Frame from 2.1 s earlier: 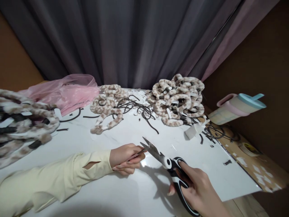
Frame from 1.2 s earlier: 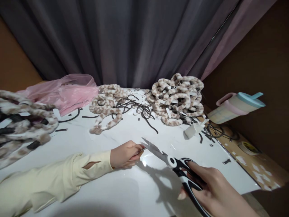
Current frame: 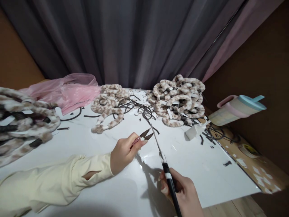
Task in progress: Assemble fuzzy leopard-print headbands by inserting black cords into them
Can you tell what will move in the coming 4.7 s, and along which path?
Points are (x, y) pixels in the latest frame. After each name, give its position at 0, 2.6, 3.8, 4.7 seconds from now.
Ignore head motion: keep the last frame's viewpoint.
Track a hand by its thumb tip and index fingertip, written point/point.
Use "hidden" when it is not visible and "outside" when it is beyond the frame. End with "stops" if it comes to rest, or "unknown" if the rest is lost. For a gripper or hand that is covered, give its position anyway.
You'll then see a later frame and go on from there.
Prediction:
black-and-white scissors: (165, 166) hidden (165, 153) (168, 154)
small pink thread snips: (139, 139) (140, 128) (138, 131) (139, 133)
left hand: (143, 140)/(136, 147) (145, 133)/(140, 139) (145, 134)/(136, 143) (146, 136)/(136, 144)

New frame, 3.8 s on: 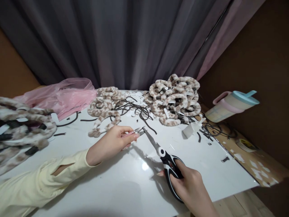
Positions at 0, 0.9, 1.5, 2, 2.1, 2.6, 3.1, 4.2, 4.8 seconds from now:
black-and-white scissors: (163, 153) (165, 154) (165, 154) (166, 155) (166, 155) (180, 153) (169, 152) (163, 155) (163, 153)
small pink thread snips: (133, 133) (135, 134) (134, 135) (135, 136) (134, 136) (134, 138) (131, 137) (133, 141) (133, 141)
left hand: (140, 135)/(132, 145) (141, 137)/(131, 145) (141, 138)/(132, 146) (140, 137)/(130, 147) (140, 139)/(130, 147) (143, 145)/(133, 143) (140, 141)/(130, 143) (142, 142)/(143, 156) (142, 142)/(141, 155)
right hand: (167, 169)/(172, 176) (165, 168)/(178, 175) (168, 169)/(179, 177) (172, 172)/(180, 178) (172, 172)/(180, 177) (169, 165)/(183, 171) (164, 165)/(179, 171) stops

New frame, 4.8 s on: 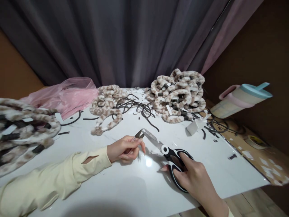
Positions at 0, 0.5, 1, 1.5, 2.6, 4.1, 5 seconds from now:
black-and-white scissors: (166, 151) (172, 155) (166, 149) (166, 150) (167, 154) (164, 159) (165, 159)
small pink thread snips: (135, 139) (135, 138) (135, 139) (136, 142) (135, 145) (131, 150) (132, 152)
left hand: (144, 140)/(144, 153) (143, 138)/(144, 152) (143, 140)/(144, 154) (140, 145)/(140, 159) (138, 150)/(133, 164) (133, 157)/(125, 171) (132, 159)/(122, 174)
right hand: (173, 163)/(181, 170) (172, 166)/(178, 172) (167, 163)/(182, 164) (168, 164)/(180, 164) (168, 168)/(183, 166) (169, 173)/(180, 172) (177, 167)/(175, 170)

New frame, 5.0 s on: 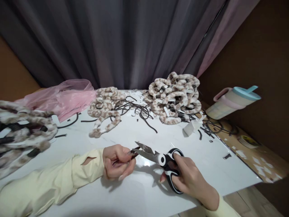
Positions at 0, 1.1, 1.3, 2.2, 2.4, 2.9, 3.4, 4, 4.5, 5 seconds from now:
black-and-white scissors: (163, 160) (168, 160) (167, 160) (162, 148) (161, 146) (163, 149) (165, 150) (157, 134) (154, 132) (153, 132)
small pink thread snips: (131, 153) (133, 140) (133, 141) (134, 140) (134, 140) (134, 140) (132, 135) (128, 130) stops
left hand: (130, 160)/(121, 176) (139, 143)/(136, 159) (139, 142)/(137, 159) (141, 141)/(139, 156) (142, 140)/(141, 154) (143, 140)/(142, 153) (139, 137)/(136, 146) (135, 131)/(133, 142) stops
right hand: (174, 167)/(173, 171) (169, 173)/(168, 176) (165, 170)/(166, 176) (166, 160)/(176, 162) (170, 158)/(175, 163) (163, 161)/(169, 168) (166, 161)/(168, 165) (160, 147)/(170, 146) (157, 144)/(169, 141) (162, 140)/(168, 141)

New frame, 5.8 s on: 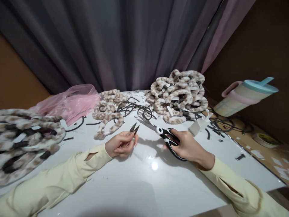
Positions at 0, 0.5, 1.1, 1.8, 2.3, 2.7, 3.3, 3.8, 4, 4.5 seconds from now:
black-and-white scissors: (161, 131) (165, 130) (166, 128) (164, 135) (162, 135) (174, 126) (164, 136) (167, 135) (166, 137) (166, 133)
left hand: (136, 133)/(135, 144) (136, 131)/(141, 141) (141, 137)/(136, 141) (138, 139)/(131, 143) (136, 136)/(131, 141) (135, 134)/(128, 139) (136, 137)/(130, 141) (137, 137)/(129, 141) (137, 137)/(129, 141) (137, 131)/(130, 137)
right hand: (163, 143)/(175, 142) (168, 141)/(181, 141) (170, 140)/(183, 139) (172, 142)/(183, 141) (169, 145)/(180, 144) (171, 136)/(179, 140) (171, 146)/(183, 144) (174, 144)/(184, 143) (174, 144)/(185, 144) (172, 144)/(184, 143)

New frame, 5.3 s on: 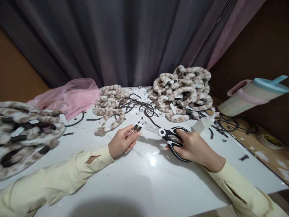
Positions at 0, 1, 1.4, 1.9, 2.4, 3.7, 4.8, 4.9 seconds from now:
black-and-white scissors: (163, 133) (165, 138) (167, 139) (165, 134) (160, 130) (170, 129) (164, 130) (164, 131)
small pink thread snips: (134, 130) (133, 129) (132, 128) (134, 121) (135, 123) (135, 129) (136, 130) (138, 131)
left hand: (142, 132)/(134, 138) (138, 132)/(130, 138) (138, 131)/(128, 136) (134, 125)/(133, 116) (133, 127)/(133, 116) (136, 126)/(135, 136) (139, 127)/(134, 138) (139, 128)/(134, 139)
right hand: (169, 143)/(181, 143) (167, 148)/(169, 154) (173, 150)/(175, 156) (164, 145)/(173, 152) (161, 143)/(173, 144) (172, 142)/(184, 139) (169, 141)/(180, 141) (170, 140)/(180, 141)

